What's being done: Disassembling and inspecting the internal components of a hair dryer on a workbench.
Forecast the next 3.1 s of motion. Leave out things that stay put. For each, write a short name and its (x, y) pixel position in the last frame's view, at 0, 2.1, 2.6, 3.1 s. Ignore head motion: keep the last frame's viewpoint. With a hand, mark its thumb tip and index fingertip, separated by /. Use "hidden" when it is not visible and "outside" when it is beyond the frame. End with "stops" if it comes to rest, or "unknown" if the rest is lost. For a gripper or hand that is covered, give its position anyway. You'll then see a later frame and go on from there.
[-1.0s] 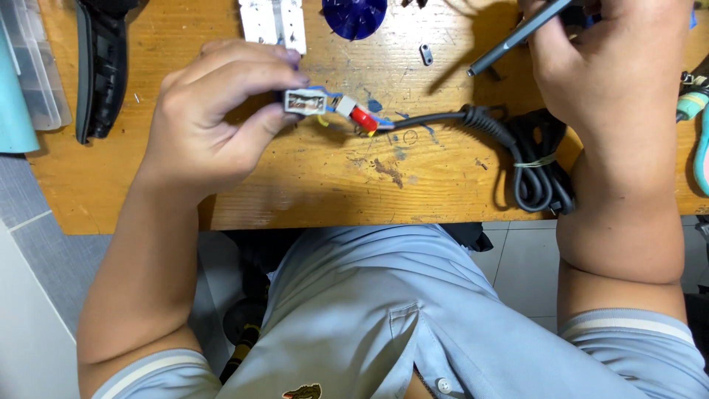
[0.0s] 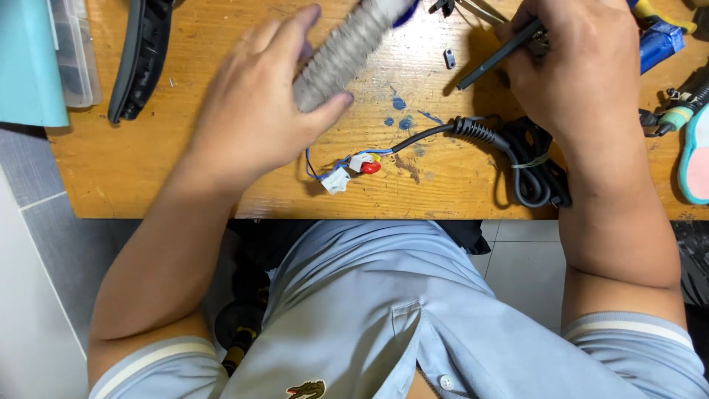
grey precision screwdriver: (501, 53) hidden hidden outside
heating element with blue motor: (346, 53) (153, 34) (145, 20) (143, 21)
left hand: (346, 97)/(314, 11) (259, 57)/outside (253, 50)/outside (257, 59)/outside

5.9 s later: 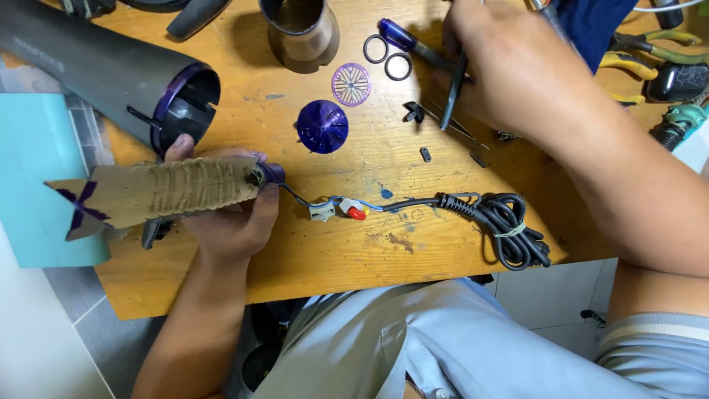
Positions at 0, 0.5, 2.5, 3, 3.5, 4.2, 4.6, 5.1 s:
grey precision screwdriver: (455, 86) (495, 78) hidden hidden (557, 165) (550, 231) (404, 236) (437, 208)
heating element with blue motor: (166, 191) (155, 191) (161, 180) (160, 181) (173, 176) (233, 165) (237, 130) (223, 130)
wired white switch assembly: (337, 208) (337, 208) (337, 208) (337, 208) (337, 208) (337, 208) (361, 216) (385, 177)
red button cap: (356, 213) (356, 213) (356, 213) (356, 213) (356, 213) (356, 213) (378, 218) (414, 182)
blue and silver pen: (421, 49) (458, 24) hidden hidden hidden hidden (536, 56) (536, 56)
left hand: (271, 183)/(202, 143) (261, 179)/(184, 143) (261, 181)/(182, 138) (262, 182)/(181, 138) (253, 175)/(166, 142) (282, 172)/(217, 150) (318, 189)/(244, 156) (276, 169)/(253, 145)
right hand: (450, 65)/(457, 34) (504, 58)/(500, 43) unknown

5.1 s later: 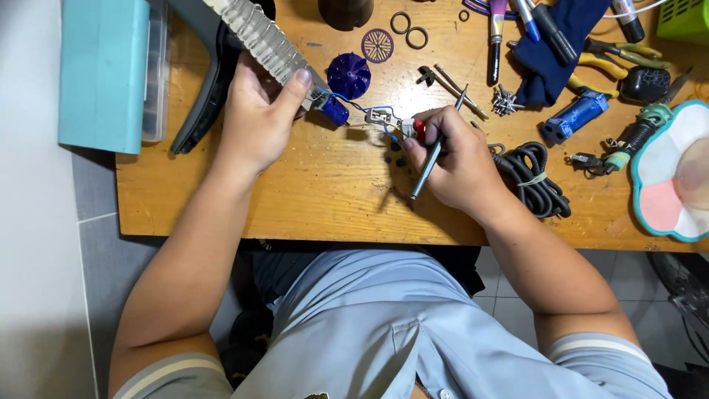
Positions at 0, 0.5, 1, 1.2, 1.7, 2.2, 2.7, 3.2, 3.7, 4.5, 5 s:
grey precision screwdriver: (438, 146) (442, 150) (448, 148) (448, 148) (453, 148) (451, 149) (441, 150) (458, 142) (521, 144) (507, 156) (501, 147)
heating element with blue motor: (269, 47) (298, 49) (325, 64) stops
wired white switch assembly: (394, 122) (397, 120) (403, 119) (402, 119) (405, 119) (402, 119) (395, 125) (396, 118) (389, 124) (399, 138) (391, 129)
red button cap: (419, 127) (423, 124) (429, 124) (428, 126) (431, 125) (432, 125) (420, 130) (426, 122) (419, 135) (430, 141) (423, 129)
grey hair dryer housing with handle: (213, 55) (213, 55) (213, 55) (218, 85) (185, 97) (214, 83) (211, 61) stops
left hand: (309, 73)/(292, 58) (320, 99)/(306, 55) (299, 154)/(299, 130) (215, 113)/(187, 75) (176, 113)/(173, 100) (180, 125)/(186, 82) (228, 116)/(197, 71) (420, 146)/(423, 109) (419, 141)/(432, 116) (419, 148)/(431, 120) (415, 141)/(427, 135)
right hand: (407, 145)/(432, 143) (413, 139)/(438, 142) (417, 139)/(442, 140) (418, 140)/(443, 142) (420, 139)/(445, 139) (421, 140)/(445, 141) (411, 145)/(435, 143) (427, 132)/(450, 132) (486, 124)/(472, 118) (481, 136)/(483, 138) (462, 127)/(464, 133)

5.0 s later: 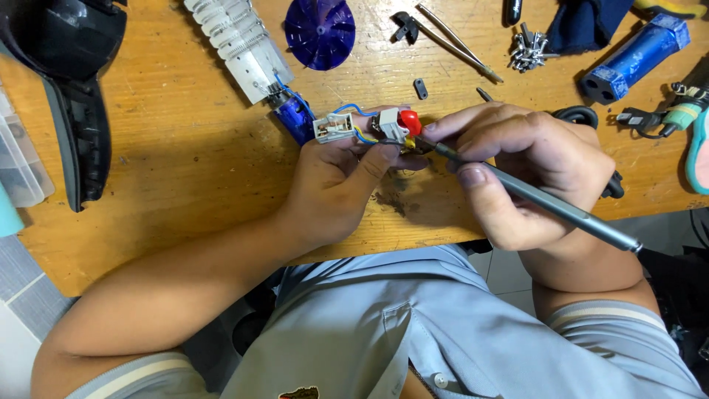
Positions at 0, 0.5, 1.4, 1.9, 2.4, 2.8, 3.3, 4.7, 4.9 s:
grey precision screwdriver: (530, 193) (525, 180) (527, 139) (526, 162) (506, 184) (479, 199) (486, 205) (510, 192) (510, 195)
wired white switch assembly: (363, 125) (365, 125) (363, 132) (361, 125) (358, 123) (357, 123) (357, 123) (364, 133) (358, 140)
red button cap: (410, 122) (409, 124) (403, 138) (403, 130) (402, 123) (402, 117) (400, 122) (401, 153) (392, 160)
left hand: (398, 149)/(415, 134) (394, 149)/(410, 160) (388, 155)/(408, 148) (388, 150)/(408, 138) (387, 150)/(405, 132) (385, 143)/(398, 130) (388, 149)/(397, 113) (403, 154)/(403, 123) (392, 162)/(397, 136)
right hand: (467, 158)/(470, 158) (460, 153)/(459, 150) (459, 143)/(455, 142) (456, 151)/(455, 148) (444, 160)/(446, 153) (436, 171)/(439, 166) (437, 173)/(440, 165) (469, 165)/(447, 138) (478, 181)/(468, 147)

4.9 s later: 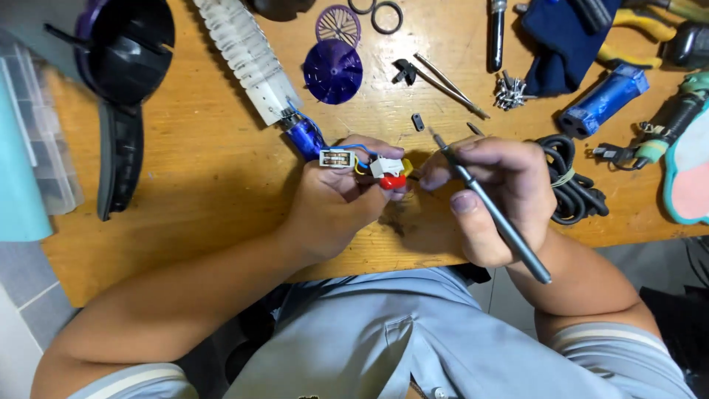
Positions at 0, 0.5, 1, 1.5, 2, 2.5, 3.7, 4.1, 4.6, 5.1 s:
grey precision screwdriver: (492, 208) (494, 222) (489, 220) (478, 234) (458, 241) (441, 244) (479, 237) (453, 191) (435, 190) (444, 174)
wired white switch assembly: (362, 164) (359, 162) (363, 160) (364, 151) (361, 151) (361, 152) (362, 153) (362, 154) (365, 153) (363, 148)
red button cap: (392, 182) (387, 183) (390, 179) (391, 166) (387, 164) (387, 165) (392, 169) (393, 167) (395, 162) (402, 154)
left hand: (392, 183)/(396, 161) (385, 189)/(385, 169) (391, 182)/(396, 165) (394, 172)/(395, 156) (391, 166)/(396, 153) (392, 171)/(396, 149) (393, 178)/(397, 154) (389, 174)/(392, 153) (401, 171)/(400, 146) (398, 164)/(398, 143)
right hand: (465, 196)/(456, 168) (459, 201)/(438, 196) (446, 197)/(433, 197) (430, 202)/(416, 194) (413, 213)/(407, 196) (408, 219)/(401, 200) (445, 213)/(423, 197) (403, 181)/(409, 163) (398, 163)/(393, 153) (408, 151)/(403, 141)

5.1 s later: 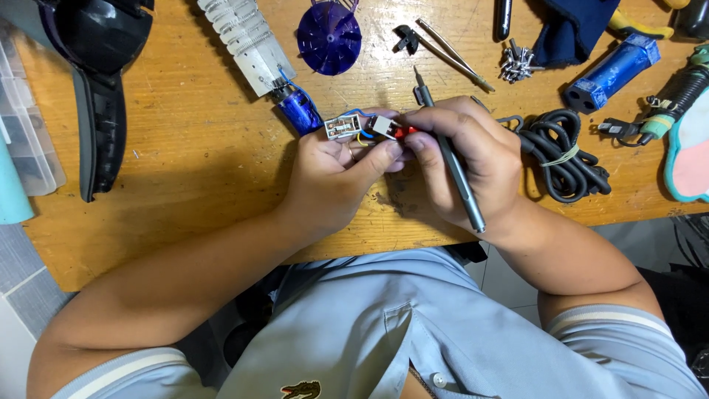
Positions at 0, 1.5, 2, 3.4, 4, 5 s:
grey precision screwdriver: (450, 153) (652, 72) (553, 88) (464, 103) (509, 15) outside
wired white switch assembly: (363, 126) (361, 133) (359, 130) (370, 112) (364, 128) (368, 125)
red button cap: (405, 132) (582, 33) hidden hidden (443, 79) (443, 79)
left hand: (401, 143)/(400, 121) (390, 147)/(395, 132) (388, 149)/(390, 136) (382, 150)/(385, 109) (382, 145)/(392, 122) (383, 148)/(395, 120)
right hand: (413, 128)/(407, 117) (619, 19)/(608, 20) (541, 41)/(538, 47) (454, 88)/(452, 80) outside (466, 56)/(472, 28)

